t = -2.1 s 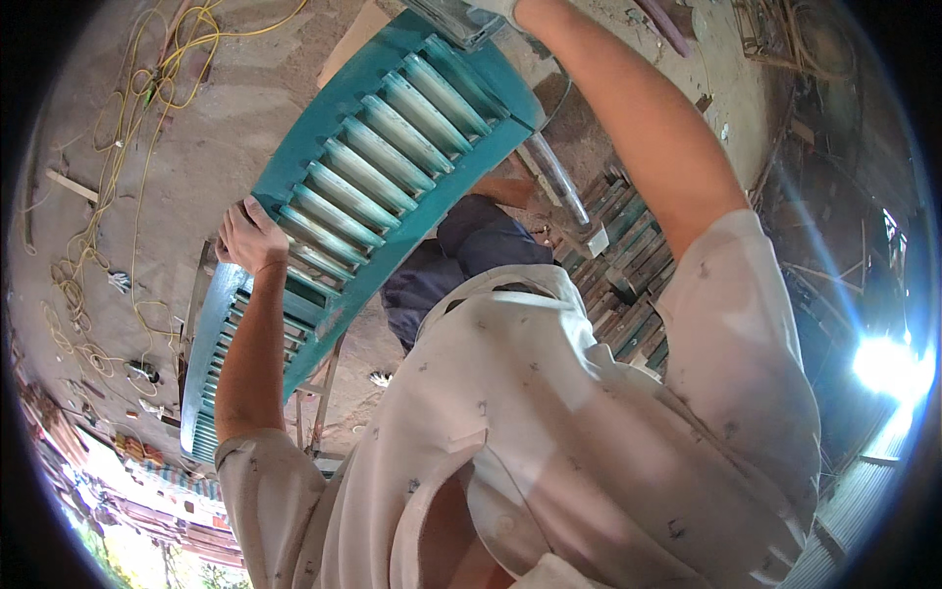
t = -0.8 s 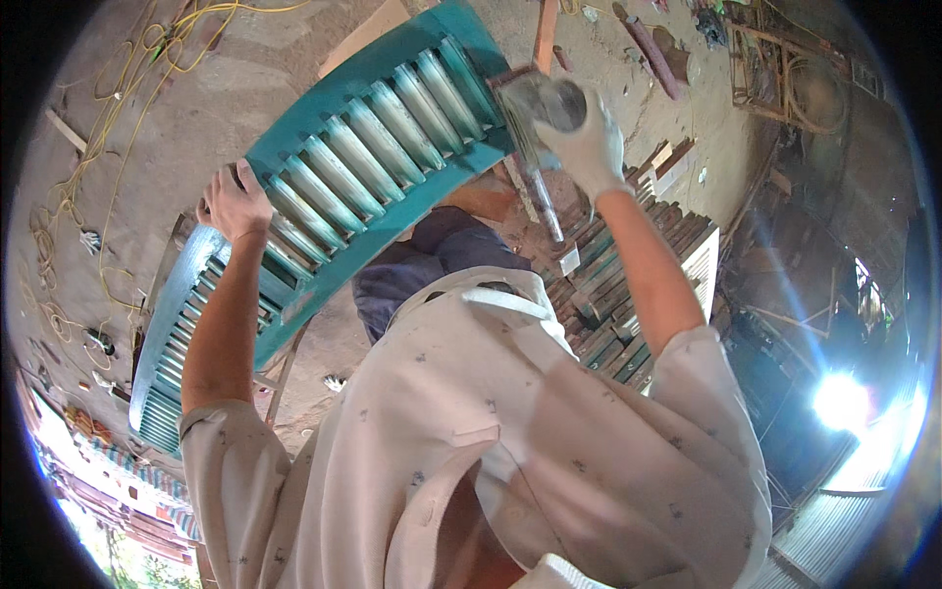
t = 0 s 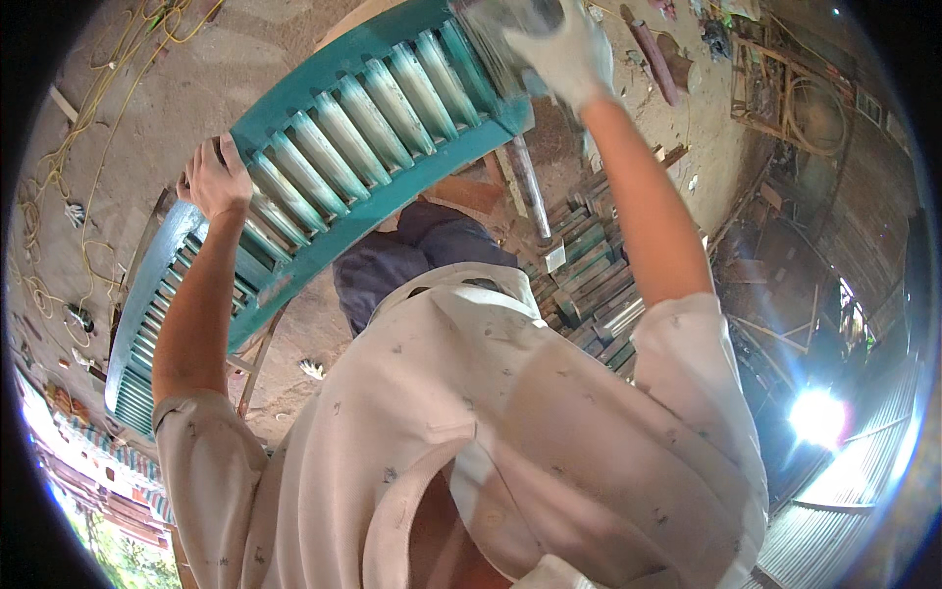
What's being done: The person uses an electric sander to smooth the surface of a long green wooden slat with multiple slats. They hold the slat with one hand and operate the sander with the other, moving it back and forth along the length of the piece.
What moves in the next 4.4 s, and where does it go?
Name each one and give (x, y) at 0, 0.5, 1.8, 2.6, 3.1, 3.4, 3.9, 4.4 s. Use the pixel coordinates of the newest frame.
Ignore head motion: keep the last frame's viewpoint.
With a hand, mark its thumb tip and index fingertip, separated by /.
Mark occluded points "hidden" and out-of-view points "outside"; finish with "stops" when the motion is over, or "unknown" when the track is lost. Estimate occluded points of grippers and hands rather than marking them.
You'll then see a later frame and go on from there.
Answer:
gray corded electric sander: (512, 27) (531, 53) (488, 19) (537, 163) (418, 142) (258, 121) (86, 128) (155, 31)
left hand: (225, 139)/(219, 142) (230, 141)/(221, 145) (224, 141)/(218, 146) (307, 162)/(290, 125) (334, 272)/(317, 241) (299, 309)/(254, 303) (315, 280)/(283, 277) (288, 255)/(287, 252)
right hand: (507, 34)/outside (526, 54)/(568, 21) outside (536, 174)/(577, 148) (475, 148)/(469, 106) (317, 89)/(291, 49) (83, 71)/(90, 59) unknown

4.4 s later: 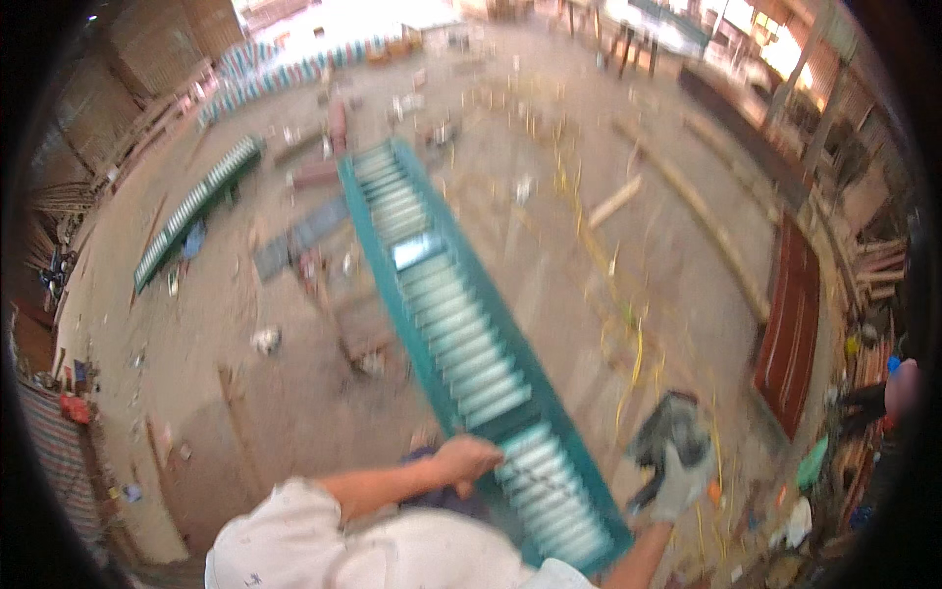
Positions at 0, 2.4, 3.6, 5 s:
gray corded electric sander: (670, 434) (595, 468) (583, 442) (574, 402)
left hand: (497, 463)/(495, 460) (587, 484)/(613, 469) (575, 453)/(603, 443) (551, 399)/(563, 386)
right hand: (666, 445)/(701, 431) (598, 481)/(597, 475) (590, 465)/(591, 460) (553, 410)/(580, 385)

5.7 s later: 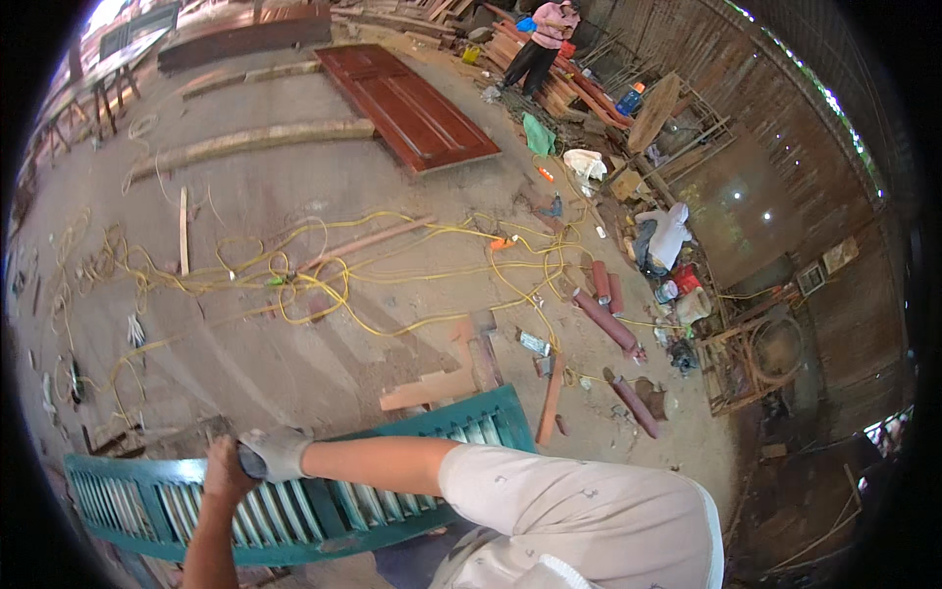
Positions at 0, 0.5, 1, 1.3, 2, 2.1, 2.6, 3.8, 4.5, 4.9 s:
gray corded electric sander: (250, 458) (348, 433) (342, 432) (267, 454) (343, 432) (326, 435) (230, 466) (280, 446) (242, 454) (314, 430)
left hand: (260, 478)/(238, 448) (359, 455)/(332, 422) (340, 471)/(304, 459) (267, 546)/(276, 562) (261, 548)/(281, 559) (263, 548)/(283, 559) (265, 548)/(284, 559) (259, 546)/(280, 557) stops
right hand: (262, 473)/(248, 443) (362, 454)/(339, 421) (362, 447)/(346, 413) (279, 466)/(259, 428) (358, 445)/(339, 408) (342, 449)/(325, 412) (205, 465)/(195, 435) (292, 458)/(274, 421) (210, 462)/(197, 431) (326, 444)/(305, 407)

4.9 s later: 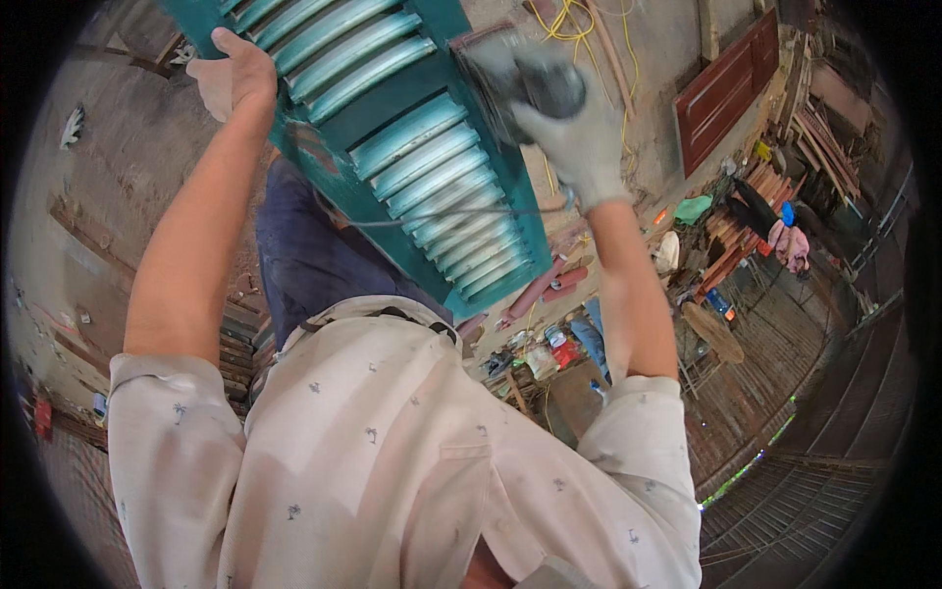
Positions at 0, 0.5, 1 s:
gray corded electric sander: (525, 84) (519, 127) (535, 155)
right hand: (515, 108)/(555, 68) (503, 154)/(550, 124) (524, 186)/(565, 153)

